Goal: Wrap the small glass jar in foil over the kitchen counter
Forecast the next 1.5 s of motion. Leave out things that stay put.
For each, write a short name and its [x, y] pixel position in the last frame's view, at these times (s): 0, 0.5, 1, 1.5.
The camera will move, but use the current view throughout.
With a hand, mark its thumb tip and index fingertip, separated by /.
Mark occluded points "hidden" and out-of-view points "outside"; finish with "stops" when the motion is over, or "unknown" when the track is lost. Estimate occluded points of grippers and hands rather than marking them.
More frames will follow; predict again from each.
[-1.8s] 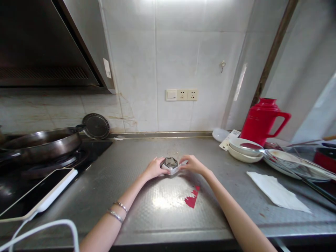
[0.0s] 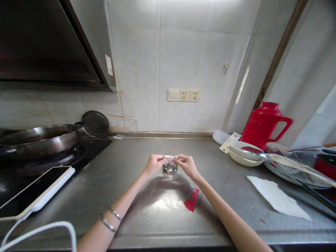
left hand: [170, 158]/[171, 160] [170, 160]/[169, 153] [173, 174]/[164, 153] [174, 176]/[168, 156]
right hand: [173, 159]/[172, 161] [174, 156]/[173, 159] [175, 165]/[169, 167] [177, 173]/[166, 171]

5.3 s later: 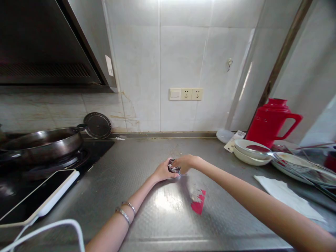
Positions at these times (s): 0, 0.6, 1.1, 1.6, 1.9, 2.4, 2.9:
right hand: [182, 174]/[174, 172] [188, 166]/[177, 170] [183, 168]/[174, 172] unknown

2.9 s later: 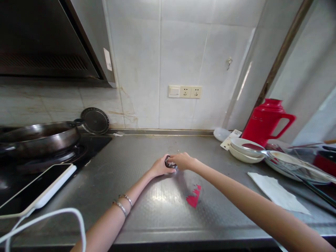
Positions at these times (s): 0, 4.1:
left hand: [175, 172]/[172, 157] [169, 149]/[174, 152]
right hand: [176, 166]/[168, 164] [178, 173]/[173, 173]

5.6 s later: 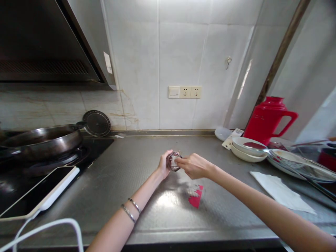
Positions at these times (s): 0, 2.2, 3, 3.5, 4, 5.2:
small faceted glass jar: [173, 162] [171, 161] [165, 154] [166, 155] [166, 156] [165, 158]
small silvery-white piece of foil: [174, 162] [172, 161] [166, 152] [166, 162] [167, 157] [167, 159]
left hand: [172, 151]/[177, 153] [171, 149]/[176, 154] [160, 147]/[168, 148] unknown
right hand: [185, 168]/[182, 169] [183, 169]/[177, 168] [164, 162]/[162, 160] [173, 170]/[170, 171] [178, 162]/[170, 161] [174, 162]/[173, 164]

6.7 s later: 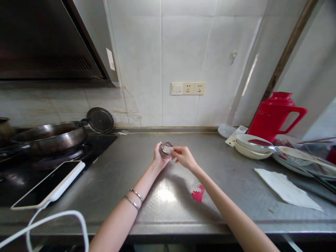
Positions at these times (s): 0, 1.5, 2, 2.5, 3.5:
small faceted glass jar: [166, 150] [172, 158] [173, 158] [173, 159] [169, 155]
small silvery-white piece of foil: [168, 150] [167, 147] [170, 147] [172, 147] [176, 150]
left hand: [161, 142]/[167, 145] [169, 148]/[179, 154] unknown
right hand: [171, 152]/[168, 154] [174, 149]/[169, 149] [178, 152]/[169, 152] [181, 152]/[171, 152] [181, 156]/[173, 154]

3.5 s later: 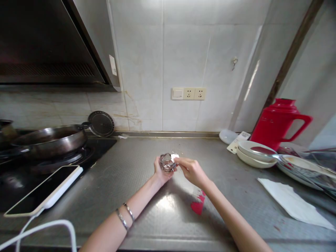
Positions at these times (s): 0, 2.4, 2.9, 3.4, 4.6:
small silvery-white piece of foil: [174, 157] [166, 155] [166, 161] [171, 166] [167, 153]
right hand: [180, 164]/[172, 162] [171, 159]/[164, 160] [169, 173]/[163, 173] [180, 173]/[170, 175] [175, 158]/[167, 156]

